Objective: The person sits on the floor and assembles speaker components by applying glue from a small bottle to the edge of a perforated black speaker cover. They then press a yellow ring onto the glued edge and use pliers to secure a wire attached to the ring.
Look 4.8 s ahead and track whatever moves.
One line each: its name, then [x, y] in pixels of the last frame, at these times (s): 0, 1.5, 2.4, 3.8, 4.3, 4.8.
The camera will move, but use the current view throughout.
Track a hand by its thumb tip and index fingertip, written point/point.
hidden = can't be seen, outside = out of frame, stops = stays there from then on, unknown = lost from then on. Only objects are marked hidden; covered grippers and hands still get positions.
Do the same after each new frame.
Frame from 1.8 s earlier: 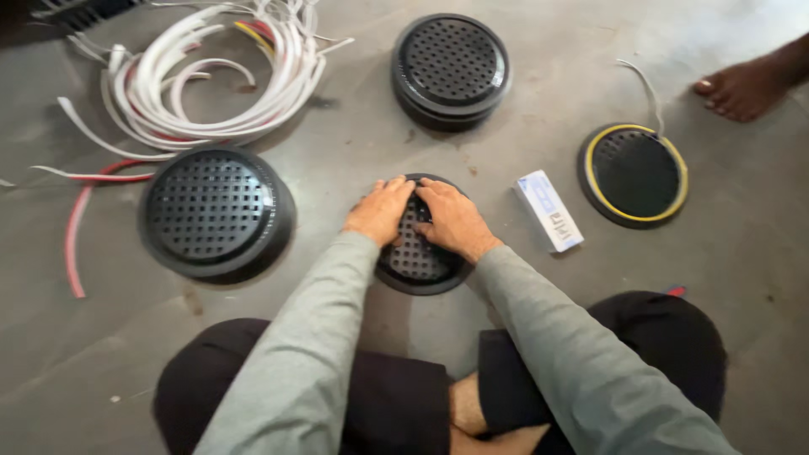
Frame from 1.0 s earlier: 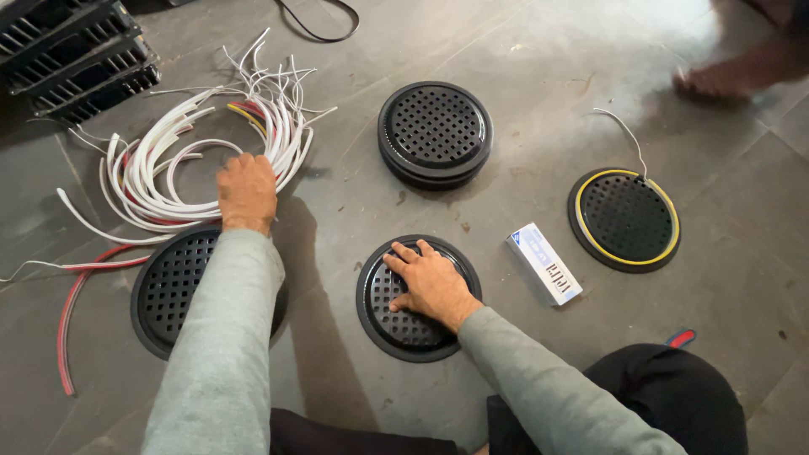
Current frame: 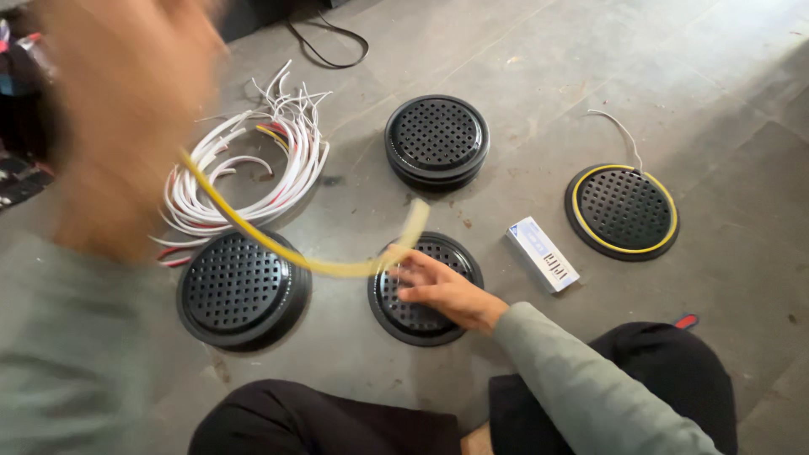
white and blue glue box: [544, 255] [544, 255] [544, 255] [448, 244] [436, 269] [462, 279]
right hand: [401, 302]/[390, 250] [498, 284]/[505, 274] [481, 290]/[493, 278] [448, 284]/[465, 257] [451, 280]/[453, 254] [482, 239]/[469, 245]

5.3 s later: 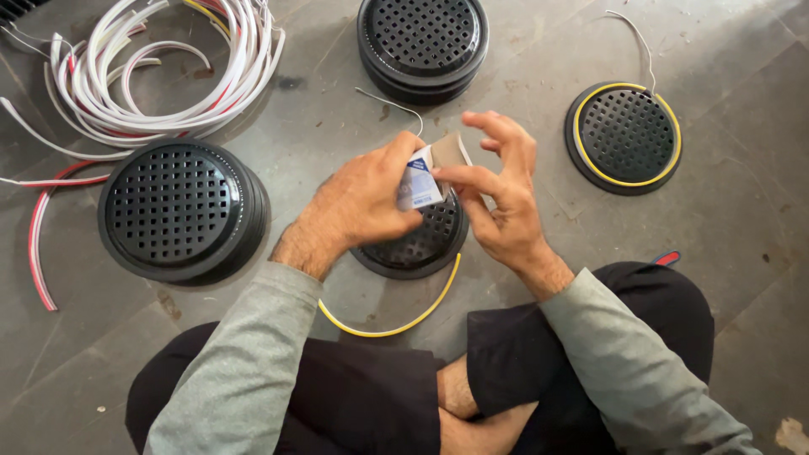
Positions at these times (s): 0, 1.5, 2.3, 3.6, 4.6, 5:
white and blue glue box: [422, 179] [381, 199] [332, 215] [420, 171] [631, 223] [631, 223]
small white glue bottle: hidden [437, 188] [498, 207] [520, 186] [575, 185] [465, 213]
small white bottle cap: hidden [486, 164] [489, 157] [546, 131] [612, 128] [498, 167]
left hand: [415, 210]/[418, 155] [375, 221]/[385, 181] [395, 218]/[413, 163] [394, 193]/[430, 139] [543, 218]/[519, 202] [480, 238]/[464, 204]
right hand: [458, 188]/[445, 174] [474, 181]/[459, 166] [468, 181]/[474, 181] [553, 137]/[513, 146] [615, 136]/[573, 130] [499, 173]/[465, 170]

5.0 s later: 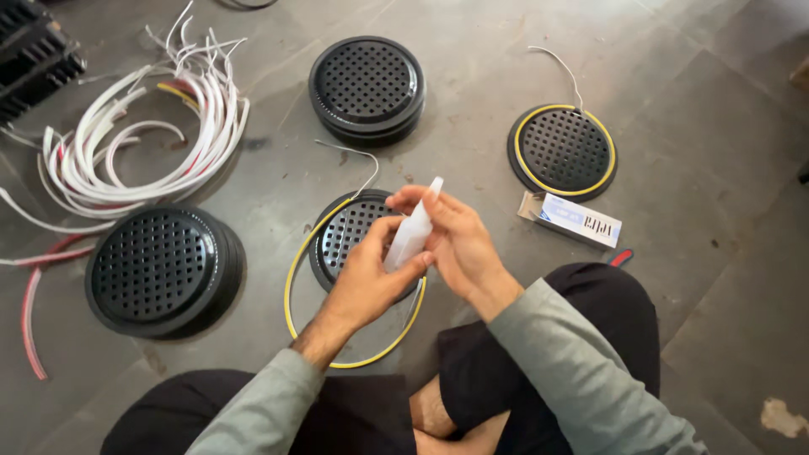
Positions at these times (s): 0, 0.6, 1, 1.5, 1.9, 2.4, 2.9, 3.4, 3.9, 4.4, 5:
small white glue bottle: [412, 234] [393, 225] [402, 232] [393, 237] [389, 233] [392, 227] [389, 229] [389, 231] [382, 220] [287, 165] [265, 161]
small white bottle cap: [435, 188] [411, 206] [426, 210] [408, 224] [399, 226] [415, 217] [415, 218] [408, 221] [452, 189] [449, 222] [438, 226]
left hand: [427, 255]/[412, 226] [384, 224]/[378, 223] [395, 232]/[392, 228] [398, 244]/[396, 232] [394, 244]/[391, 229] [394, 234]/[390, 225] [392, 240]/[390, 224] [393, 242]/[391, 226] [399, 230]/[383, 216] [310, 165]/[294, 151] [271, 153]/[269, 137]
right hand: [435, 194]/[407, 195] [428, 198]/[430, 228] [424, 202]/[431, 237] [420, 230]/[427, 225] [422, 220]/[425, 216] [426, 223]/[424, 196] [420, 231]/[419, 207] [427, 225]/[426, 211] [468, 200]/[469, 187] [453, 235]/[453, 211] [427, 287]/[420, 283]

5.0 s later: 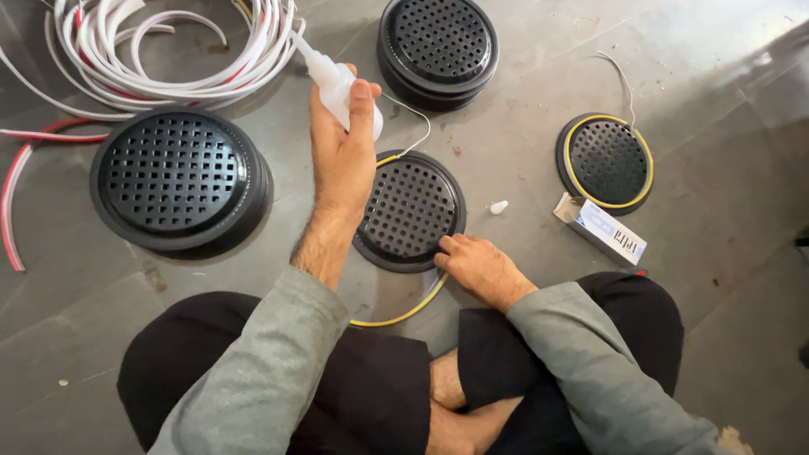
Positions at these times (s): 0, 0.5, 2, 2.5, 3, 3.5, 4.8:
small white glue bottle: [344, 96] [349, 93] [446, 206] [448, 201] [444, 195] [447, 199] [446, 208]
thin translucent applicator nozzle: [434, 286] [439, 290] [536, 174] [533, 175] [527, 185] [515, 186] [508, 203]
left hand: [358, 89]/[351, 72] [377, 93]/[366, 76] [445, 224]/[443, 204] [442, 219]/[443, 198] [439, 208]/[439, 189] [472, 218]/[439, 202] [480, 214]/[442, 206]
right hand: [451, 268]/[444, 262] [462, 279]/[458, 274] [509, 183]/[509, 178] [512, 184]/[511, 179] [509, 187]/[505, 182] [514, 190]/[510, 181] [505, 203]/[503, 198]

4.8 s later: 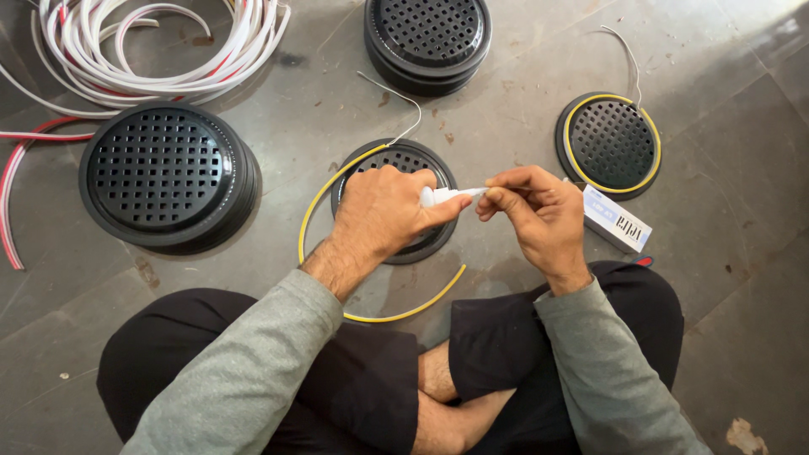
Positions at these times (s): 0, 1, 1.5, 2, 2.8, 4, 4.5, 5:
yellow flexible strip with white wire: [302, 260] [302, 260] [302, 260] [313, 291] [315, 297] [322, 304] stops
small white glue bottle: [432, 197] [437, 164] [450, 179] [519, 135] [512, 126] [481, 160] [475, 160] [471, 160]
thin translucent applicator nozzle: [490, 191] [439, 69] [476, 104] [559, 106] [561, 100] [427, 144] [421, 148] [417, 148]
left hand: [466, 203]/[429, 195] [451, 157]/[452, 150] [464, 181]/[456, 159] [348, 168]/[349, 150] [352, 170]/[380, 153] [348, 173]/[380, 148] [354, 174]/[382, 150] [356, 172]/[383, 149]
right hand: [494, 191]/[492, 186] [454, 199]/[441, 175] [445, 203]/[440, 185] [505, 141]/[521, 126] [500, 133]/[512, 121] [485, 178]/[482, 151] stops

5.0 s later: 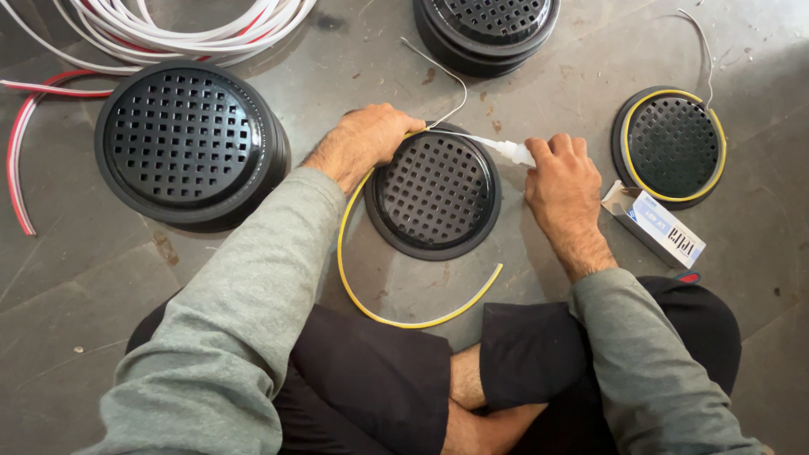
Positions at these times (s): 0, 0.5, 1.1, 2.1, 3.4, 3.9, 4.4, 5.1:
small white glue bottle: [522, 154] [518, 155] [518, 155] [521, 157] [505, 152] [493, 154] [496, 153] [501, 151]
thin translucent applicator nozzle: [464, 135] [462, 137] [463, 136] [465, 137] [450, 140] [437, 144] [442, 142] [445, 141]
right hand: [533, 173]/[529, 145] [530, 173]/[524, 147] [529, 172]/[524, 145] [530, 174]/[525, 148] [520, 166]/[510, 141] [508, 168]/[497, 143] [511, 165]/[502, 141] [515, 163]/[507, 142]

